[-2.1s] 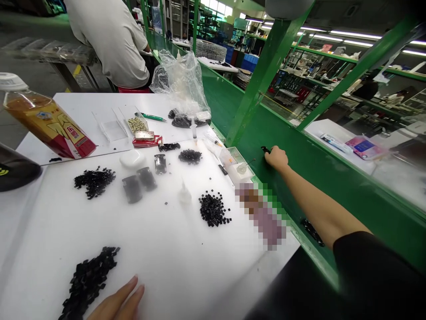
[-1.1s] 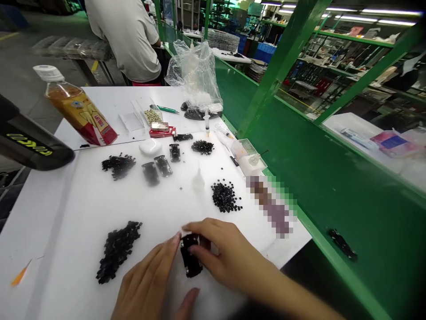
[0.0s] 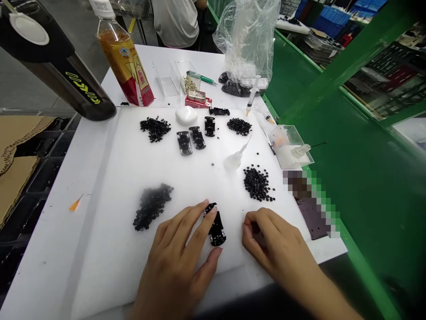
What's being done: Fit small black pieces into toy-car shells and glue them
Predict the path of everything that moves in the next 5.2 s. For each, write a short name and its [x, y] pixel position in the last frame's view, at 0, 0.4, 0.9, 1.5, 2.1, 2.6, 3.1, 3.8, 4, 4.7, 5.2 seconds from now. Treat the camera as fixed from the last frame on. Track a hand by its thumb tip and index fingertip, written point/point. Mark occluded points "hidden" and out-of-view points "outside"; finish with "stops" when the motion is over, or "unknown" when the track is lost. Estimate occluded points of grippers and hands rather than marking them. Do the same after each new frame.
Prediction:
black toy-car shell: [215, 224] [214, 224] [213, 225] [210, 226] [210, 226] [205, 225] [206, 225] [208, 224] [208, 226] stops
small black piece: hidden [246, 222] [247, 226] [227, 238] hidden hidden hidden hidden hidden hidden hidden
small black piece: hidden hidden hidden hidden hidden hidden [174, 200] [231, 223] stops
left hand: [211, 238]/[217, 211] [209, 241]/[220, 219] [212, 243]/[220, 221] [210, 245]/[219, 223] [210, 247]/[218, 225] [217, 258]/[219, 241] [218, 255]/[217, 243] [213, 249]/[220, 233] [212, 248]/[219, 232] [210, 247]/[217, 232] [208, 246]/[215, 232]
right hand: [249, 226]/[247, 229] [254, 231]/[251, 223] [256, 231]/[250, 231] [238, 244]/[227, 241] [244, 252]/[229, 241] [176, 203]/[170, 204] [175, 202]/[174, 206] [240, 227]/[232, 222] [239, 226]/[238, 228] [236, 229]/[234, 221] [236, 229]/[233, 229]

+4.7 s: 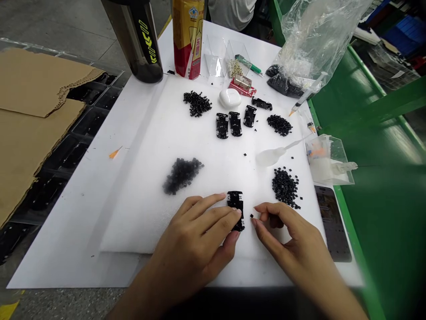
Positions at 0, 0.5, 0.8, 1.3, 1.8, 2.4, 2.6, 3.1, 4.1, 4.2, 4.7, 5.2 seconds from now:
black toy-car shell: [236, 211] [234, 210] [234, 210] [234, 211] [232, 211] [232, 212] [232, 212] [236, 211] [228, 218] [229, 216] [231, 211] [232, 212]
white needle-tip glue bottle: [270, 156] [270, 156] [270, 156] [270, 156] [270, 156] [270, 156] [270, 156] [270, 156] [318, 212] [321, 220] [307, 219] [302, 216]
left hand: [234, 228]/[244, 217] [232, 227]/[242, 216] [230, 228]/[240, 217] [230, 227]/[241, 216] [215, 220]/[237, 201] [218, 220]/[238, 205] [218, 220]/[238, 205] [217, 240]/[237, 229] [223, 229]/[232, 209] [227, 230]/[236, 211] [228, 220]/[235, 215] [229, 220]/[236, 215]
right hand: [257, 221]/[256, 214] [257, 221]/[254, 221] [255, 222]/[255, 218] [258, 226]/[256, 228] [245, 236]/[235, 231] [250, 253]/[231, 233] [250, 252]/[232, 233] [260, 239]/[251, 226] [326, 191]/[310, 198] [319, 201]/[319, 214] [301, 195]/[302, 216] [296, 195]/[300, 224]

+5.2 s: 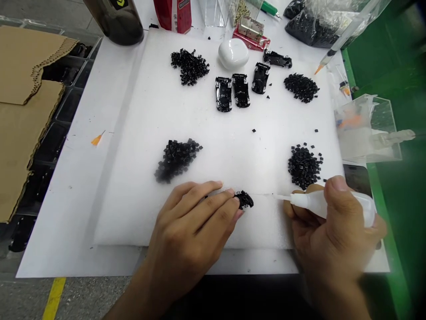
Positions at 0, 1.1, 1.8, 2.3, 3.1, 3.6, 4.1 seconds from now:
black toy-car shell: [237, 201] [229, 204] [233, 209] [232, 209] [226, 203] [230, 204] [236, 201]
white needle-tip glue bottle: [329, 205] [344, 212] [328, 212] [326, 211] [315, 123] [290, 129] [290, 129]
left hand: [233, 210]/[241, 206] [228, 211]/[239, 209] [225, 215]/[242, 218] [227, 215]/[241, 217] [225, 226]/[252, 218] [224, 215]/[249, 205] [230, 209]/[242, 201]
right hand: [323, 179]/[325, 214] [335, 187]/[351, 226] [317, 188]/[318, 205] [313, 190]/[316, 206] [300, 131]/[308, 117] outside [385, 180]/outside

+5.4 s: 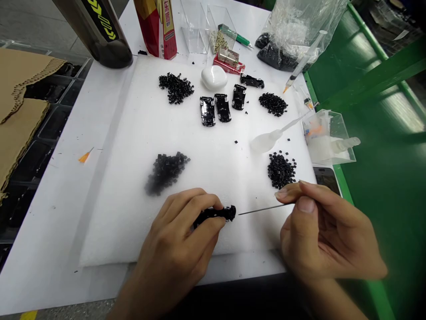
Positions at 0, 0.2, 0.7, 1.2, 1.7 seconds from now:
thin metal pick: [276, 206] [273, 208] [271, 206] [407, 136] [365, 131]
left hand: [212, 219]/[226, 223] [213, 221]/[226, 225] [214, 222]/[226, 224] [218, 225]/[238, 219] [222, 222]/[243, 221]
right hand: [294, 201]/[309, 183] [289, 201]/[301, 182] [288, 201]/[295, 182] outside [384, 153]/[395, 144]

